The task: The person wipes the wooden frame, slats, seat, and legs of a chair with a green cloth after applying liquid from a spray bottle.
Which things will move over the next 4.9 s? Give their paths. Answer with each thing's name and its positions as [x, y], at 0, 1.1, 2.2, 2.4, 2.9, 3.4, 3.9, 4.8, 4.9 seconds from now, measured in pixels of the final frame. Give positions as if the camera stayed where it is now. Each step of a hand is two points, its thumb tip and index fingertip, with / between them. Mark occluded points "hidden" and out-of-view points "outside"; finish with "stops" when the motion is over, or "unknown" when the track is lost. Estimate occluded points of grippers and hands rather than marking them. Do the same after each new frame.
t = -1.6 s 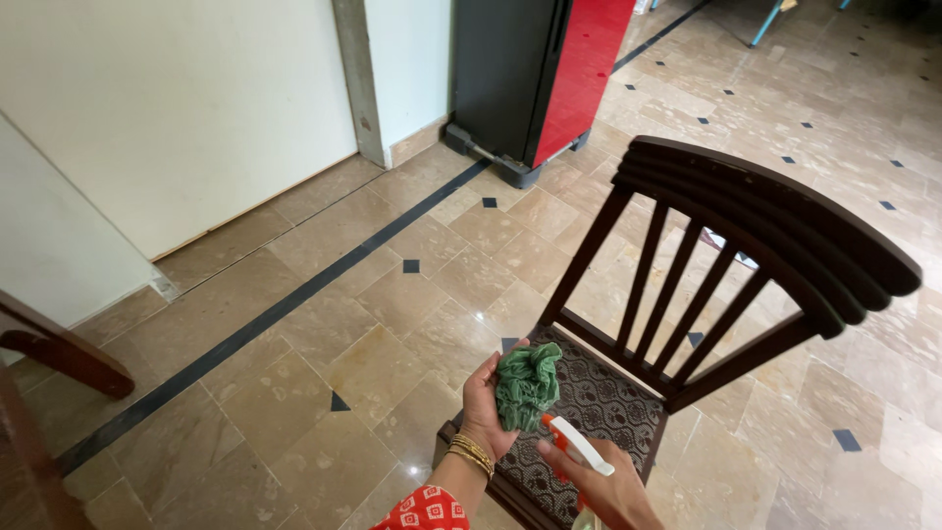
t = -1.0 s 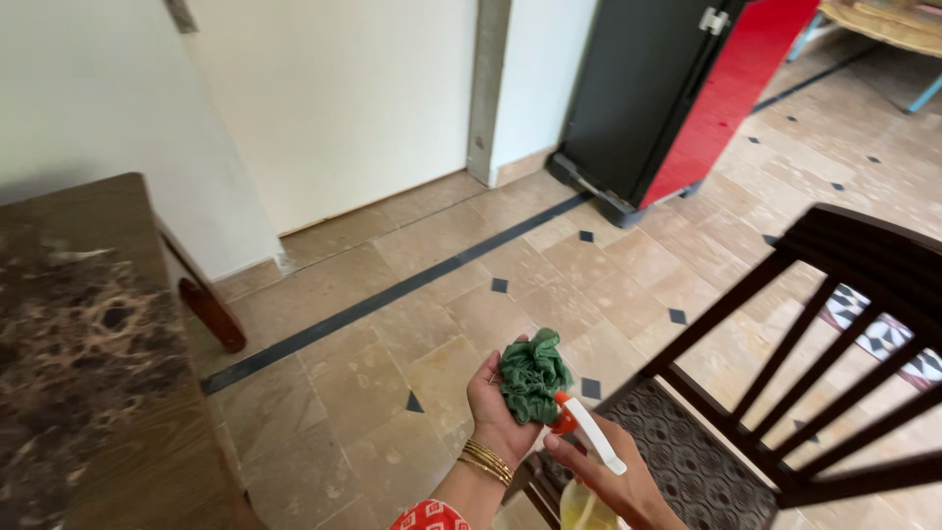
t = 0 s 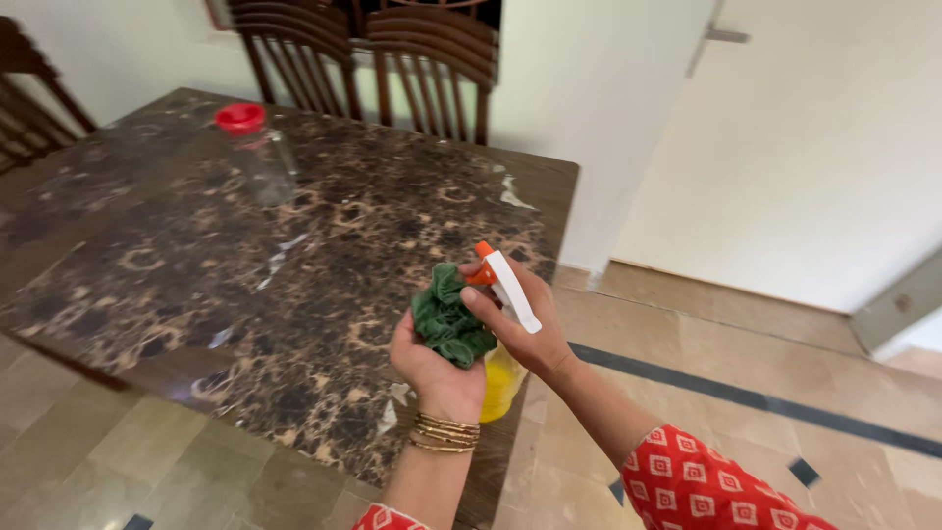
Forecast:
green cloth: [450, 317] [449, 304] outside outside outside outside outside outside outside
left hand: [408, 315]/[432, 288] [401, 300]/[424, 266] outside outside outside outside outside outside outside
right hand: [465, 296]/[469, 270] [503, 298]/[488, 249] outside outside outside outside outside outside outside

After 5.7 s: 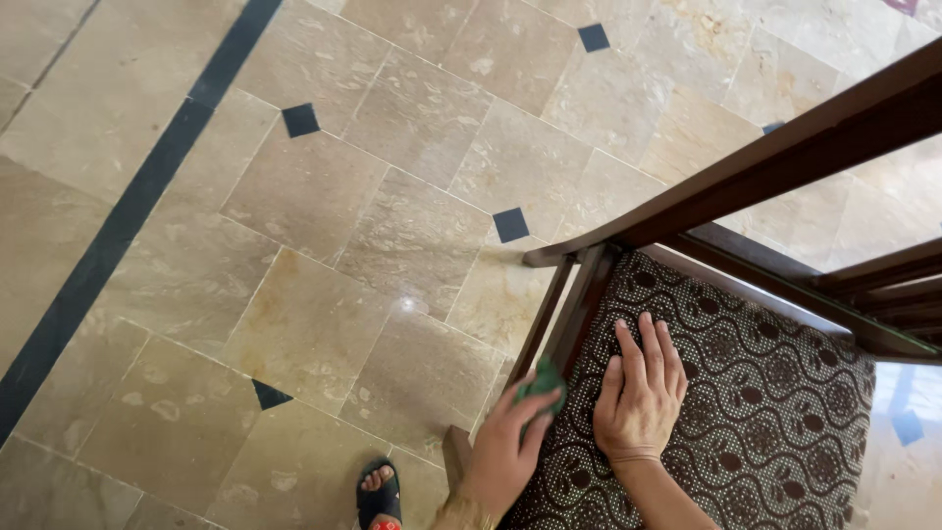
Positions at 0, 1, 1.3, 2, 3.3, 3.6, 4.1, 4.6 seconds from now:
green cloth: [546, 383] [522, 467] [545, 427] [517, 499] outside outside [540, 505] [495, 485]
dark wooden chair with patterned seat: [706, 412] [706, 412] [706, 412] [706, 412] [706, 412] [706, 412] [665, 365] [678, 397]
left hand: [549, 411]/[561, 384] [528, 492]/[535, 471] [547, 454]/[551, 434] [522, 527]/[524, 508] outside outside [563, 514]/[535, 492] [522, 493]/[486, 468]
right hand: [617, 357]/[622, 322] [563, 489]/[558, 456] [564, 502]/[561, 469] [552, 500]/[546, 472] outside outside [554, 489]/[527, 451] [565, 521]/[533, 499]

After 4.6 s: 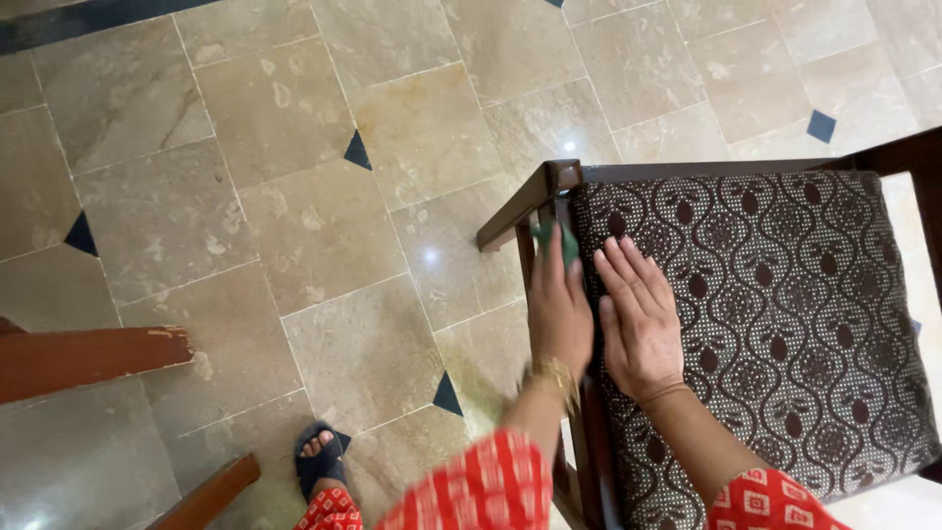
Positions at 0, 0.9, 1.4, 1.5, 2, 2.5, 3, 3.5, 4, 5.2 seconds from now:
green cloth: [555, 241] [570, 372] [570, 337] [569, 305] [564, 455] [547, 413] [521, 251] [533, 252] [551, 375] [603, 524]
left hand: [576, 261]/[559, 224] [590, 392]/[568, 356] [586, 354]/[566, 321] [581, 325]/[561, 296] [574, 485]/[563, 451] [564, 438]/[548, 394] [535, 270]/[511, 239] [534, 290]/[532, 247] [560, 410]/[552, 364] [580, 509]/[582, 477]
right hand: [608, 296]/[601, 251] [660, 436]/[632, 386] [639, 403]/[623, 359] [636, 395]/[621, 350] [618, 412]/[601, 372] [606, 409]/[593, 367] [595, 413]/[582, 375] [587, 384]/[577, 353] [585, 385]/[573, 353] [601, 459]/[582, 429]

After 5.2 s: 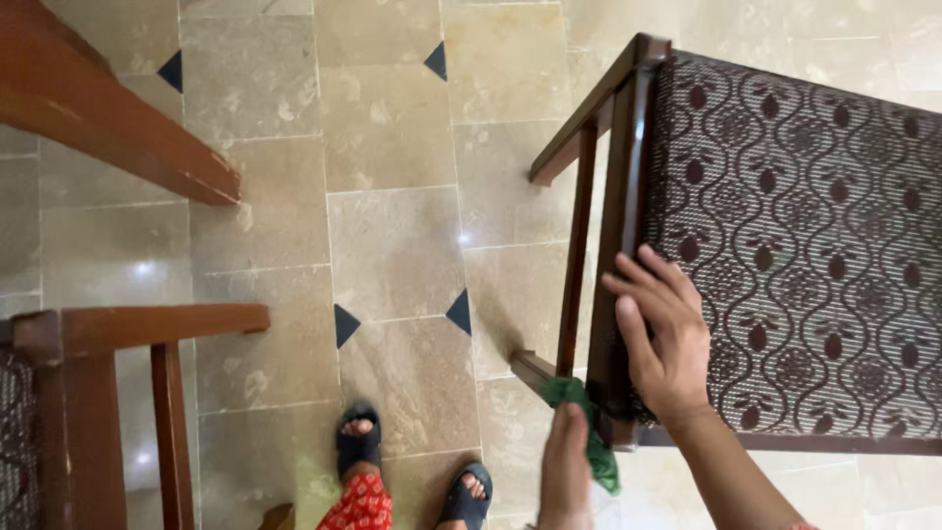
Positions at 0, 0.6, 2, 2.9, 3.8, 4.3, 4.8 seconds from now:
green cloth: [586, 424] [598, 414] [556, 412] [524, 354] [573, 362] [548, 349] [535, 352]
left hand: [567, 398]/[576, 381] [611, 433]/[600, 416] [570, 398]/[587, 397] [535, 351]/[547, 355] [571, 353]/[578, 363] [545, 340]/[549, 360] [531, 340]/[531, 357]
right hand: [623, 294]/[607, 277] [619, 307]/[604, 296] [541, 408]/[551, 376] [631, 354]/[603, 347] [666, 379]/[629, 382] [677, 400]/[642, 399] [684, 407]/[646, 412]

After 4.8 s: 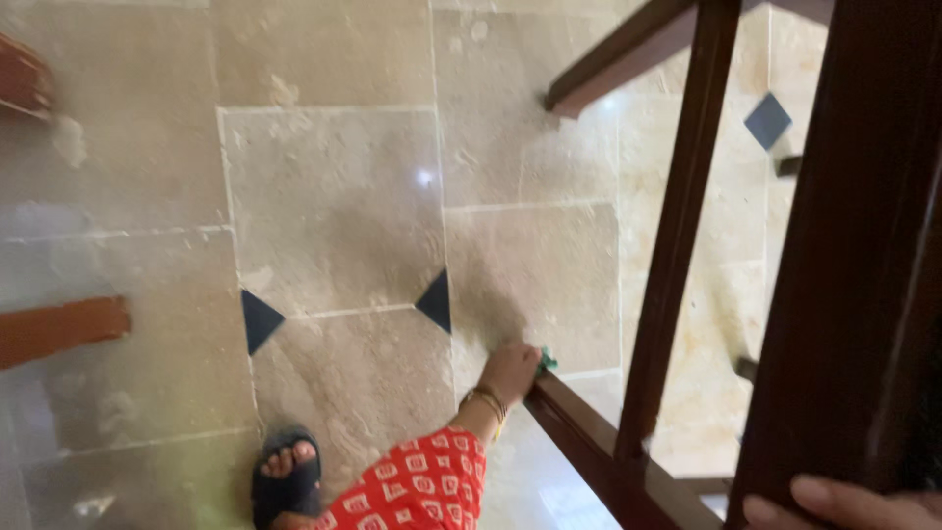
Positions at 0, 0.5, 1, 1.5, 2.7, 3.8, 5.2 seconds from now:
green cloth: [543, 361] [608, 434] outside outside outside [574, 471] [567, 391]
left hand: [540, 344]/[537, 365] [613, 462]/[613, 447] outside outside outside outside unknown
right hand: [826, 526]/[754, 526] outside/[756, 525] outside outside outside [592, 477]/[581, 427] [589, 391]/[573, 378]

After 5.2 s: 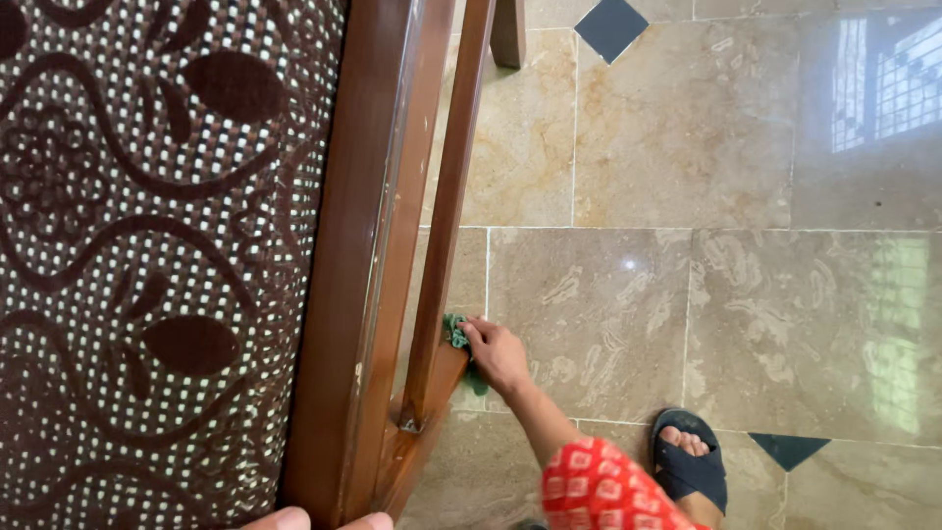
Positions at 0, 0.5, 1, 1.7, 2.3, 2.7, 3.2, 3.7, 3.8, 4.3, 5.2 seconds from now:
green cloth: [462, 342] [455, 393] [452, 427] [388, 470] [407, 488] [421, 501] [439, 518] [452, 529] [426, 519] outside outside
dark wooden chair with patterned seat: [162, 206] [162, 206] [162, 206] [162, 206] [162, 206] [162, 206] [162, 206] [162, 206] [162, 206] [162, 206] [179, 118]
right hand: [464, 320]/[460, 321] [452, 352]/[445, 361] [454, 379]/[436, 379] [398, 473]/[389, 457] [379, 466]/[376, 457] [403, 454]/[391, 441] outside/[392, 483] outside/[418, 474] outside/[442, 479] outside outside

